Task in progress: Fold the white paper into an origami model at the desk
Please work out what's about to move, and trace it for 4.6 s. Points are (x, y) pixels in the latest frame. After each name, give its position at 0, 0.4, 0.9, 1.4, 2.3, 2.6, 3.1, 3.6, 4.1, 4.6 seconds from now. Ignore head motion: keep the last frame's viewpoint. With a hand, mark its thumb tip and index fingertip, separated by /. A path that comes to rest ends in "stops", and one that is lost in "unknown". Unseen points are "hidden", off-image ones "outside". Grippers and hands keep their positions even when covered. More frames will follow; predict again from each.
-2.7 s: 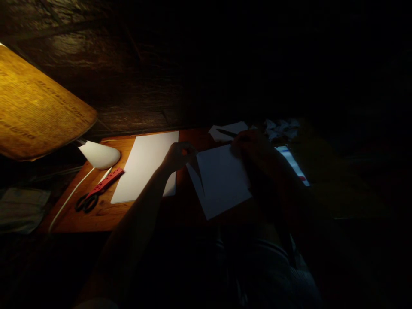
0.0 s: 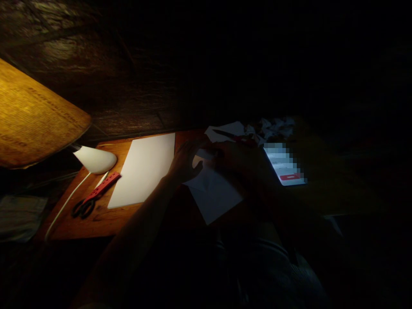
red-handled scissors with dark blades: (234, 137) (234, 137) (235, 137) (240, 133) (241, 179) (242, 180) (237, 177) (241, 170) (237, 171) (232, 158)
left hand: (199, 164)/(206, 144) (208, 173)/(211, 153) (210, 175)/(218, 161) (206, 161)/(195, 149) (210, 165)/(210, 150) (213, 171)/(214, 154) (214, 175)/(216, 153) (214, 176)/(216, 153) (215, 175)/(214, 151) (215, 175)/(213, 151)
right hand: (214, 160)/(206, 154) (231, 139)/(229, 135) (241, 140)/(242, 137) (243, 133)/(243, 131) (255, 187)/(253, 183) (250, 184)/(248, 182) (237, 177)/(234, 177) (252, 173)/(249, 174) (238, 171)/(235, 173) (240, 161)/(238, 163)

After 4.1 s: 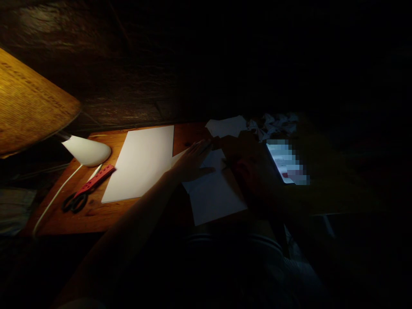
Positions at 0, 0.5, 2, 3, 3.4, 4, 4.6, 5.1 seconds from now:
red-handled scissors with dark blades: (238, 167) (234, 153) (229, 148) (228, 142) (227, 142) (228, 141) (248, 146) (245, 125)
white paper offcut strip: hidden hidden hidden hidden hidden (178, 110) (246, 121) (235, 119)
left hand: (215, 170)/(214, 146) (215, 171)/(213, 145) (214, 171)/(210, 142) (215, 172)/(212, 145) (213, 167)/(212, 147) (178, 111)/(178, 118) (241, 130)/(223, 124) (194, 135)/(188, 137)
right hand: (238, 167)/(236, 168) (241, 157)/(239, 158) (234, 152)/(232, 153) (235, 145)/(233, 146) (234, 146)/(232, 147) (230, 147)/(227, 143) (228, 153)/(224, 147) (239, 132)/(238, 132)

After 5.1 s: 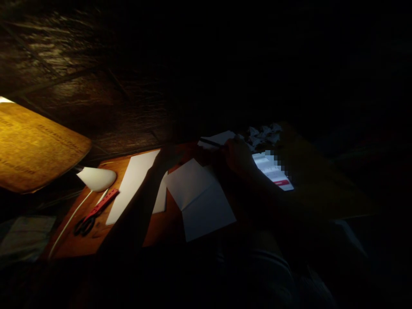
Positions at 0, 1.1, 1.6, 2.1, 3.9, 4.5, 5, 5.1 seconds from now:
white paper sheet for folding: (190, 183) (197, 172) (196, 159) (193, 160) (201, 160) (199, 158) (196, 156) (195, 159)
right hand: (223, 149)/(223, 148) (200, 157)/(204, 160) (203, 150)/(206, 152) (207, 151)/(205, 154) (208, 150)/(208, 154) (203, 150)/(207, 148) (202, 162)/(203, 150) (200, 169)/(200, 158)

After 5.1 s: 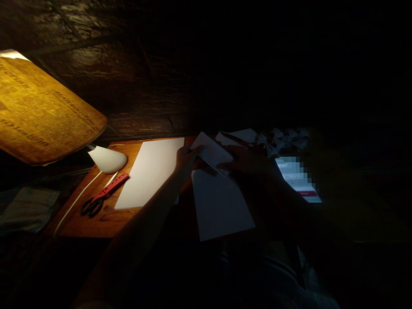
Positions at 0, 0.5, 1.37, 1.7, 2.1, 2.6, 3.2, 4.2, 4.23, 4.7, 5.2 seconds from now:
white paper sheet for folding: (212, 154) (221, 160) (215, 165) (212, 165) (210, 164) (213, 158) (216, 175) stops
left hand: (204, 146)/(200, 148) (220, 155)/(216, 157) (214, 150)/(211, 154) (211, 148)/(215, 152) (207, 145)/(214, 150) (207, 144)/(203, 157) (213, 150)/(206, 162) (210, 149)/(206, 159) stops
right hand: (220, 165)/(219, 153) (213, 156)/(218, 156) (205, 168)/(218, 164) (207, 175)/(217, 165) (206, 177)/(211, 165) (209, 171)/(219, 165) (217, 152)/(221, 154) stops

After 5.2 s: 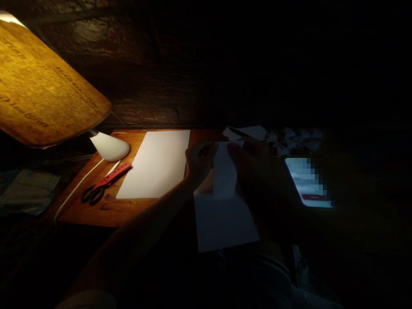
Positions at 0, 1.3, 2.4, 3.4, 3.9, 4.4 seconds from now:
white paper sheet for folding: (224, 170) (222, 171) (231, 157) (230, 156) (230, 161) (231, 160)
left hand: (221, 142)/(214, 155) (219, 141)/(210, 154) (231, 150)/(219, 161) (231, 150)/(218, 163) (231, 151)/(215, 165) (232, 153)/(215, 166)

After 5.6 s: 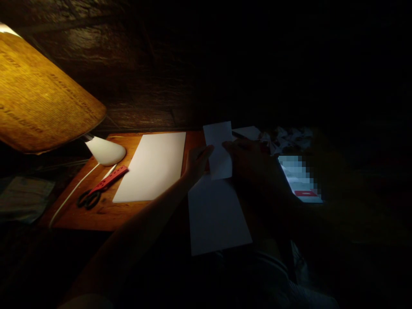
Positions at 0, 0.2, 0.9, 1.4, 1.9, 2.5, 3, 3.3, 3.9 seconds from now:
white paper sheet for folding: (219, 150) (216, 147) (214, 145) (214, 147) (215, 146) (215, 146) (214, 145) (214, 145) (207, 141)
left hand: (217, 145)/(203, 160) (214, 143)/(202, 159) (211, 141)/(204, 156) (212, 140)/(206, 156) (212, 141)/(204, 157) (212, 141)/(205, 157) (211, 140)/(204, 156) (211, 140)/(204, 156) (203, 136)/(199, 152)
right hand: (222, 143)/(230, 156) (220, 144)/(226, 156) (216, 154)/(218, 158) (217, 157)/(216, 157) (215, 158)/(216, 158) (214, 161)/(218, 158) (213, 161)/(220, 159) (211, 162)/(217, 159) (214, 151)/(220, 161)

